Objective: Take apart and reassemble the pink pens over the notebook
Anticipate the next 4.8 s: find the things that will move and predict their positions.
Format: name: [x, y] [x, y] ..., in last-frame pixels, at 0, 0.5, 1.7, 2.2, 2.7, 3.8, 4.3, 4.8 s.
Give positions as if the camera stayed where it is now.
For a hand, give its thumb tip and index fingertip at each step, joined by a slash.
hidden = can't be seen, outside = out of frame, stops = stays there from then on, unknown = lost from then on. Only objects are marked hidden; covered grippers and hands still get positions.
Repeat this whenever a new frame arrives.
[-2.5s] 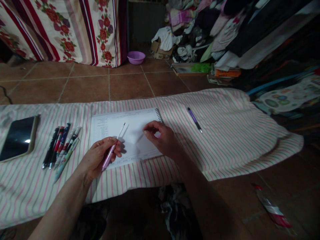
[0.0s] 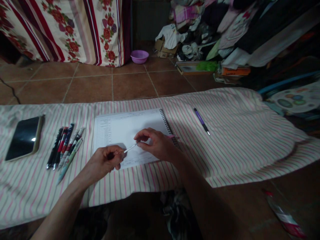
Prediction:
pink pen front barrel: [173, 137] [173, 137] hidden [167, 139] [167, 138] [154, 120] [151, 123] [149, 126]
left hand: [125, 154]/[124, 161] [126, 155]/[124, 162] [125, 143]/[126, 152] [126, 144]/[128, 152] [126, 143]/[128, 151] [128, 149]/[129, 155] stops
right hand: [140, 144]/[136, 141] [139, 144]/[134, 139] [141, 134]/[140, 128] [170, 133]/[169, 128] [164, 139]/[164, 137] [154, 121]/[154, 116] [151, 121]/[149, 121] [148, 124]/[148, 126]

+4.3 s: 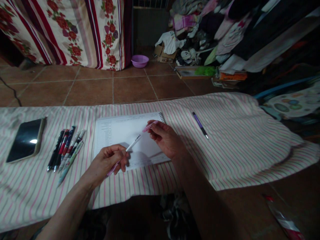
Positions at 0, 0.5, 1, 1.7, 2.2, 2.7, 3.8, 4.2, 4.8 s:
pink pen body with refill: [122, 157] [122, 157] [122, 157] [122, 157] [122, 157] [122, 157] [122, 158] [123, 156] [125, 150]
pink pen front barrel: [150, 126] [149, 129] [149, 128] [150, 128] [150, 129] [149, 129] [141, 137] [136, 140] [137, 138]
left hand: [128, 152]/[129, 158] [129, 152]/[129, 160] [129, 152]/[129, 159] [129, 152]/[130, 159] [129, 152]/[129, 160] [129, 153]/[129, 160] [130, 151]/[129, 159] [131, 148]/[131, 155] [132, 152]/[135, 148]
right hand: [151, 125]/[149, 124] [148, 127]/[148, 129] [148, 129]/[148, 129] [148, 129]/[148, 129] [148, 129]/[148, 130] [148, 129]/[147, 130] [140, 137]/[140, 137] [133, 140]/[137, 143] [133, 138]/[137, 140]

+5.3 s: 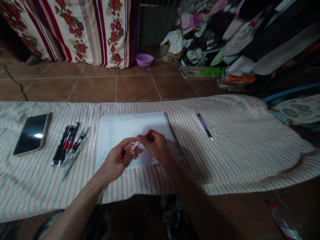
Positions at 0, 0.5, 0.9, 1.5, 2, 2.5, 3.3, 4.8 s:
left hand: [137, 151]/[138, 142] [137, 145]/[138, 143] [137, 141]/[137, 142] [138, 143]/[137, 146] [138, 148]/[139, 143] [138, 149]/[138, 146] [138, 147]/[137, 145] [138, 145]/[137, 149]
right hand: [137, 136]/[142, 139] [135, 135]/[140, 140] [137, 134]/[134, 130] [137, 135]/[136, 132] [136, 138]/[140, 139] [140, 134]/[137, 132] [140, 135]/[136, 131] [137, 137]/[139, 138]

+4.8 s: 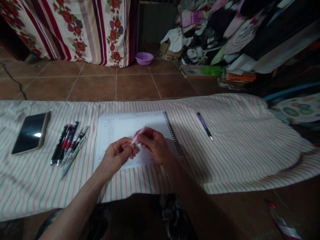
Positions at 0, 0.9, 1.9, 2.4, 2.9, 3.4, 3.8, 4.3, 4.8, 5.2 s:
right hand: [136, 136]/[138, 137] [138, 136]/[135, 130] [138, 136]/[137, 131] [136, 137]/[136, 134] [137, 136]/[137, 133] [138, 136]/[138, 134] [139, 135]/[139, 134] [136, 137]/[138, 137] [136, 138]/[138, 138] [139, 135]/[137, 132]

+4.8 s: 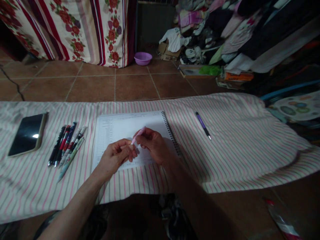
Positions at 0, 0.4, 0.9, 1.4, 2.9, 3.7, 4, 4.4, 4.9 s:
pink pen body with refill: [129, 147] [127, 146] [128, 146] [128, 147] [128, 147] [127, 147] [125, 148] [124, 149] [120, 149]
pink pen front barrel: [139, 133] [137, 133] [138, 133] [138, 133] [139, 133] [137, 133] [136, 134] [136, 134] [132, 135]
left hand: [136, 146]/[135, 150] [136, 145]/[135, 150] [136, 145]/[134, 149] [137, 146]/[135, 149] [136, 145]/[135, 150] [135, 145]/[134, 151] [134, 147]/[132, 151] [133, 147]/[131, 153] [129, 148]/[128, 153]
right hand: [134, 138]/[136, 139] [137, 135]/[135, 132] [138, 135]/[136, 131] [134, 138]/[136, 137] [136, 136]/[137, 133] [138, 136]/[134, 131] [137, 138]/[134, 130] [132, 137]/[134, 137] [127, 139]/[128, 139]

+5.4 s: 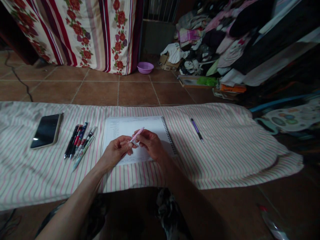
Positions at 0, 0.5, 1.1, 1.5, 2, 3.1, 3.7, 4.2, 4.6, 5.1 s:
pink pen front barrel: [138, 133] [140, 132] [143, 132] [143, 131] [144, 131] [144, 131] [144, 131] [145, 131] stops
left hand: [136, 144]/[135, 142] [134, 146]/[137, 145] [131, 141]/[130, 142] [132, 142]/[131, 141] [132, 141]/[131, 140] [134, 141]/[133, 140] [135, 141]/[133, 139] [134, 140]/[134, 139] [131, 137]/[133, 140] [132, 141]/[133, 140]
right hand: [136, 136]/[135, 134] [138, 135]/[137, 134] [140, 132]/[140, 132] [140, 132]/[140, 132] [139, 134]/[140, 133] [141, 133]/[140, 130] [140, 133]/[141, 129] [138, 137]/[138, 134] [138, 136]/[139, 134] [139, 134]/[141, 133]

